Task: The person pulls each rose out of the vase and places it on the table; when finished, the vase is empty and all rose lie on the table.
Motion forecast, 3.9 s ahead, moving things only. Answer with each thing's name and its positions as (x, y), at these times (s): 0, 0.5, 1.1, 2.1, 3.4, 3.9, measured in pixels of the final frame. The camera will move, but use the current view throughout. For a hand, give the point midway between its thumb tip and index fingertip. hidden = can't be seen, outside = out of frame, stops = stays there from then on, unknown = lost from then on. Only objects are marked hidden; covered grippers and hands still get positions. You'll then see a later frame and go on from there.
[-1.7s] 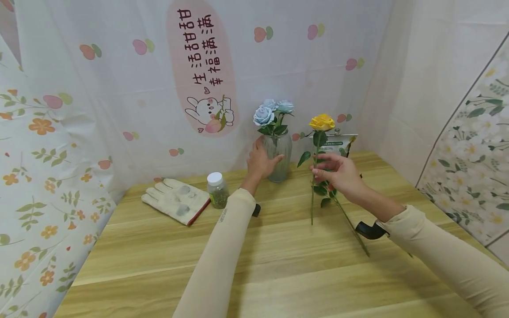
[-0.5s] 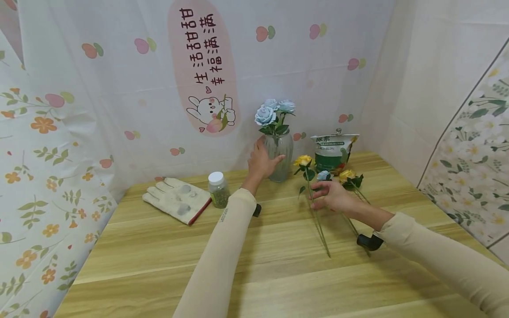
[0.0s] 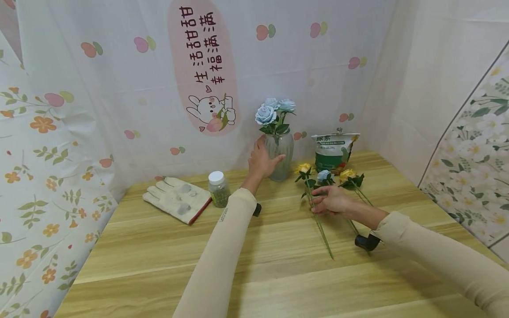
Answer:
right hand: (315, 202) (314, 204) (314, 205) (317, 198) (300, 162) (291, 150)

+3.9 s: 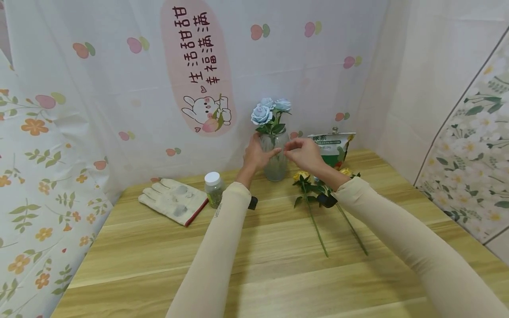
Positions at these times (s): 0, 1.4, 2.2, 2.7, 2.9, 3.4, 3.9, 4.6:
light blue rose: (270, 137) (269, 138) (273, 136) (273, 135) (273, 136) (277, 136) (276, 130) (279, 123)
right hand: (287, 150) (271, 135) (273, 130) (273, 128) (275, 130) (277, 127) (277, 121) (279, 112)

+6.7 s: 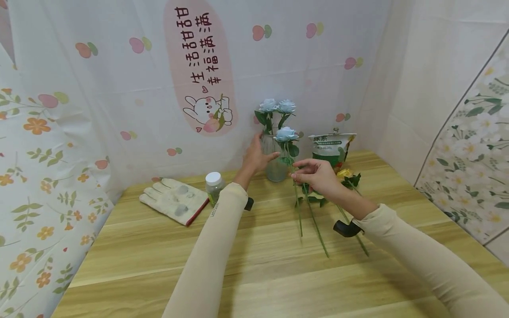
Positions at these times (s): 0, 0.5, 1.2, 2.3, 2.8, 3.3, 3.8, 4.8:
light blue rose: (293, 172) (291, 187) (289, 199) (290, 208) stops
right hand: (296, 171) (294, 185) (293, 199) (291, 207) (295, 203) (298, 181) (293, 157) (286, 127)

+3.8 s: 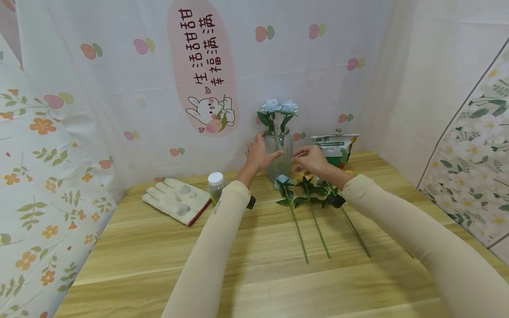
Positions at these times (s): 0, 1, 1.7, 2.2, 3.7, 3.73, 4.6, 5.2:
light blue rose: (282, 132) (282, 132) (280, 131) (280, 131) (294, 111) (294, 110) (296, 100) (308, 85)
right hand: (295, 157) (288, 128) (286, 126) (283, 126) (297, 103) (297, 103) (298, 95) (308, 80)

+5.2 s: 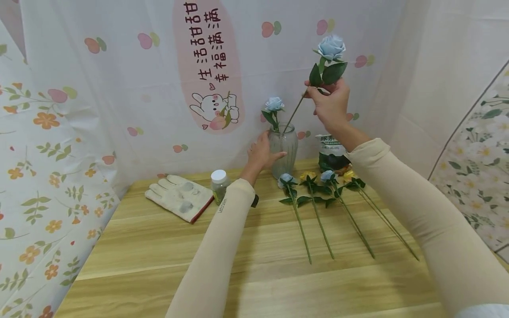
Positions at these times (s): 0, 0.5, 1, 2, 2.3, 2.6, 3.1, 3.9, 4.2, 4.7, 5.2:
light blue rose: (315, 81) (314, 86) (315, 106) (286, 195) (284, 210) (279, 213) (275, 215) stops
right hand: (315, 77) (313, 79) (314, 105) (288, 185) (285, 197) (283, 203) (277, 203) (281, 198) (286, 193) (292, 168) (292, 142)

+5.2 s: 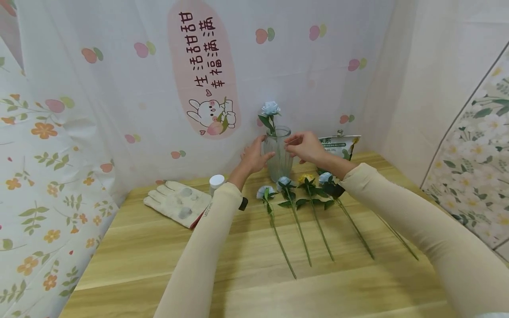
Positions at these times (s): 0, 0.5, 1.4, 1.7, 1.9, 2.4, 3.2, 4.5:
light blue rose: (274, 132) (274, 132) (274, 132) (273, 132) (273, 132) (274, 128) (281, 116) (323, 93)
right hand: (288, 145) (283, 126) (277, 131) (277, 131) (277, 131) (276, 129) (283, 111) (323, 96)

